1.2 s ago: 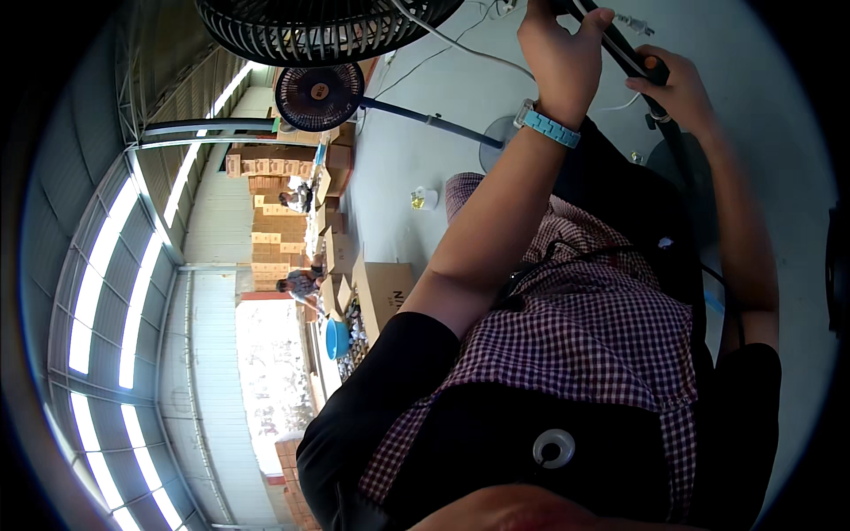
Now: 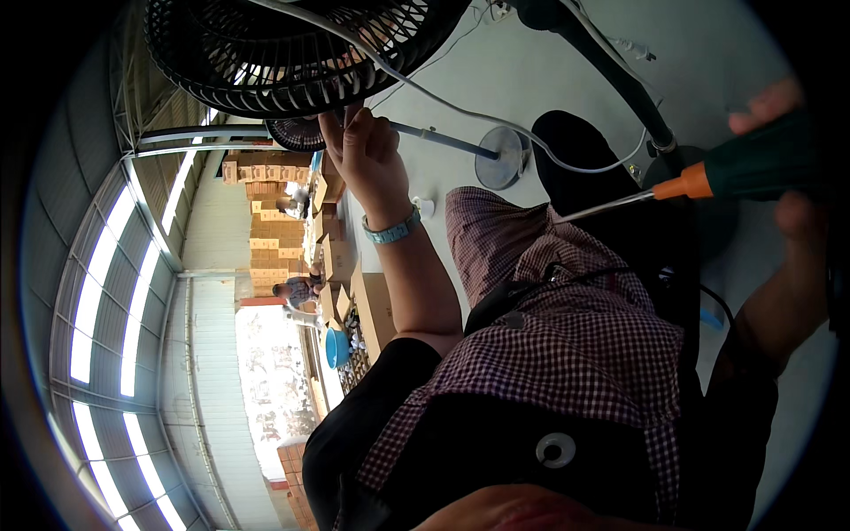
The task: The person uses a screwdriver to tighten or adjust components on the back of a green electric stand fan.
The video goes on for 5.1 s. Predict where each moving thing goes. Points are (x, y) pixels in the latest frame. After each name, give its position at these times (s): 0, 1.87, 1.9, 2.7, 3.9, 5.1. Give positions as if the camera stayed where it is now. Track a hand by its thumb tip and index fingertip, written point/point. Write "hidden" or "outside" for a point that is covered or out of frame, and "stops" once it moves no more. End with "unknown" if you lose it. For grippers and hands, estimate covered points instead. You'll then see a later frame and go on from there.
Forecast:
green and orange screwdriver: (704, 179) (503, 19) (510, 4) outside outside outside
green stand fan: (332, 46) outside outside outside outside outside
left hand: (358, 110)/(341, 91) (400, 77)/(358, 74) (405, 74)/(362, 70) (412, 68)/(363, 69) (414, 65)/(364, 68) (419, 60)/(370, 59)

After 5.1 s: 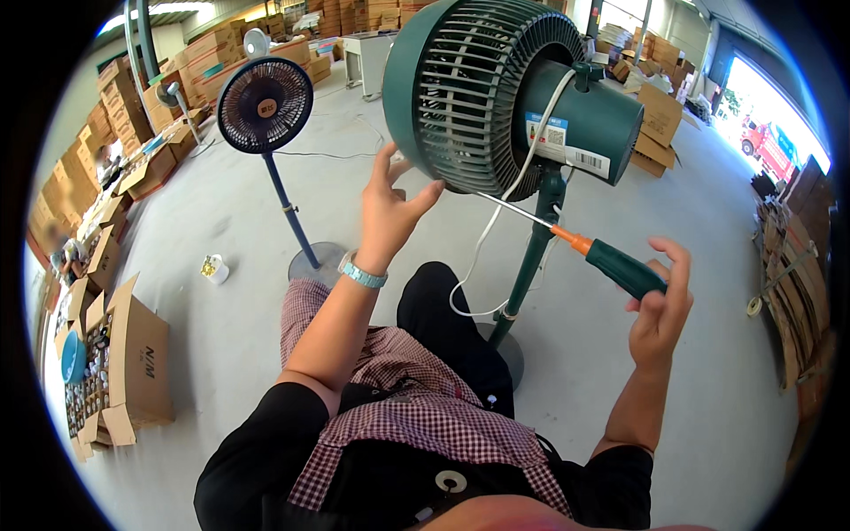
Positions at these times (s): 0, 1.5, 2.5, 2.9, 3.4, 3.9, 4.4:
green and orange screwdriver: (590, 248) (571, 258) (585, 241) (589, 246) (587, 248) (633, 282) (634, 288)
green stand fan: (505, 104) (509, 136) (512, 122) (509, 120) (506, 98) (513, 116) (513, 116)
left hand: (440, 186)/(401, 146) (440, 177)/(410, 134) (438, 163)/(411, 124) (438, 167)/(412, 129) (440, 171)/(413, 134) (441, 194)/(414, 159) (456, 210)/(473, 211)
right hand: (625, 286)/(646, 258) (619, 302)/(648, 270) (616, 285)/(643, 265) (620, 287)/(649, 272) (619, 289)/(646, 276) (660, 327)/(685, 307) (662, 329)/(683, 304)

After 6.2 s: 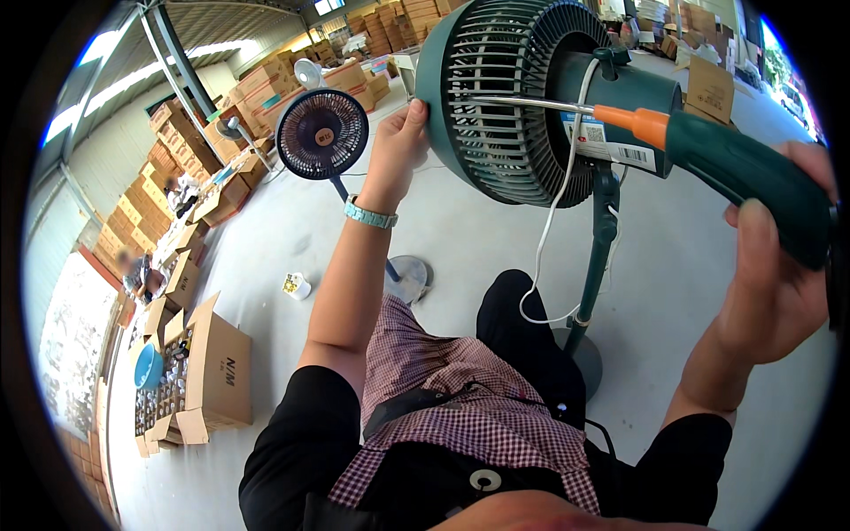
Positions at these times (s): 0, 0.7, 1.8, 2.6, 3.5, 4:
green and orange screwdriver: (667, 133) (649, 150) (655, 138) (656, 137) (680, 142) (672, 139)
right hand: (749, 208)/(772, 152) (721, 225)/(770, 173) (717, 192)/(757, 161) (734, 187)/(774, 152) (746, 197)/(788, 162) (741, 199)/(784, 159)

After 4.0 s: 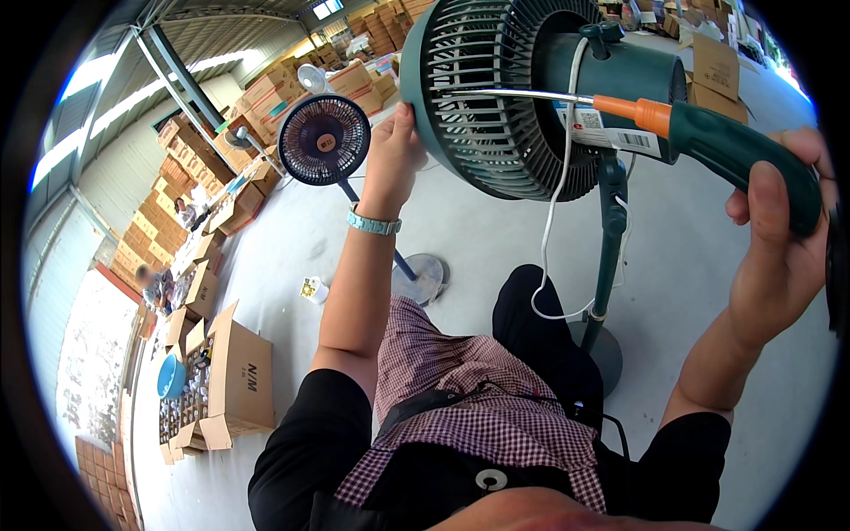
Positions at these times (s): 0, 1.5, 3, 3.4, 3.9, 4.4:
green and orange screwdriver: (668, 121) (432, 349) (662, 288) (667, 102) (652, 75) (642, 30)
green stand fan: (526, 98) (536, 204) (536, 204) (505, 211) (490, 199) (487, 197)
left hand: (399, 100)/(411, 135) (413, 378)/(408, 380) (394, 82)/(403, 93) (445, 88)/(442, 122) (426, 67)/(437, 110) (422, 63)/(436, 105)
right hand: (750, 186)/(796, 136) (445, 353)/(435, 348) (699, 391)/(713, 291) (734, 145)/(712, 112) (725, 107)/(695, 87) (706, 53)/(683, 31)

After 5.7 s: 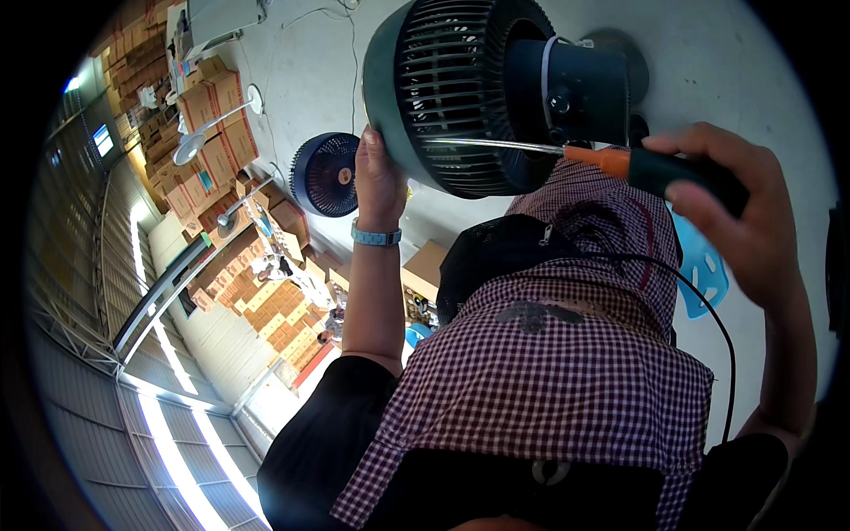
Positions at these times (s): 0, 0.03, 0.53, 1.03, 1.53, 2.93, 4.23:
green and orange screwdriver: (624, 163) (626, 164) (625, 161) (634, 160) (622, 160) (610, 160) (610, 150)
right hand: (675, 190)/(660, 141) (678, 180)/(665, 134) (677, 195)/(661, 147) (687, 140)/(666, 141) (669, 211)/(650, 148) (674, 198)/(677, 141) (704, 146)/(678, 130)

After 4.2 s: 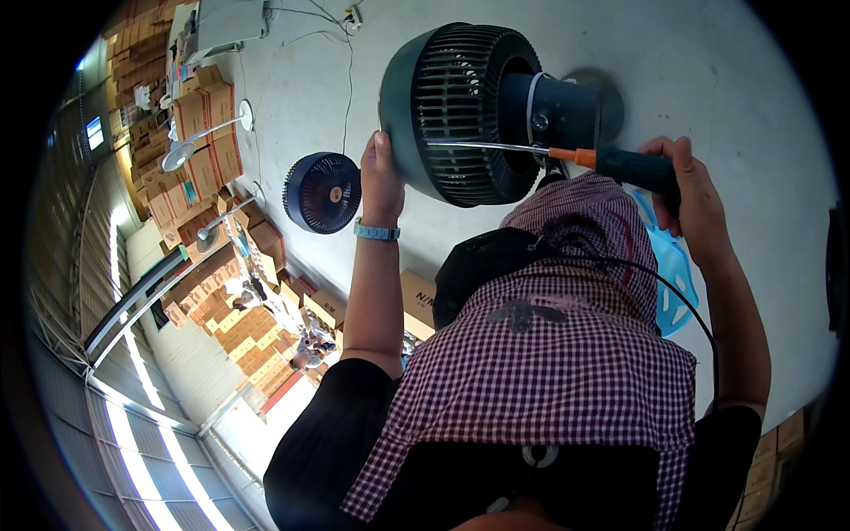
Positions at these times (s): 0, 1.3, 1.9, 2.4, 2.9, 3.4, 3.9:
green and orange screwdriver: (592, 158) (597, 150) (606, 149) (618, 155) (619, 184) (658, 137) (664, 113)
green stand fan: (478, 114) (479, 115) (478, 114) (479, 116) (479, 116) (479, 116) (490, 141)
left hand: (376, 130)/(404, 128) (374, 126)/(405, 123) (373, 128)/(401, 120) (351, 142)/(377, 133) (383, 153)/(431, 171) (336, 142)/(346, 125) (408, 89)/(428, 119)
right hand: (669, 149)/(648, 142) (660, 157)/(646, 142) (663, 170)/(652, 140) (675, 173)/(664, 147) (685, 205)/(669, 170) (719, 171)/(701, 142) (720, 146)/(706, 127)

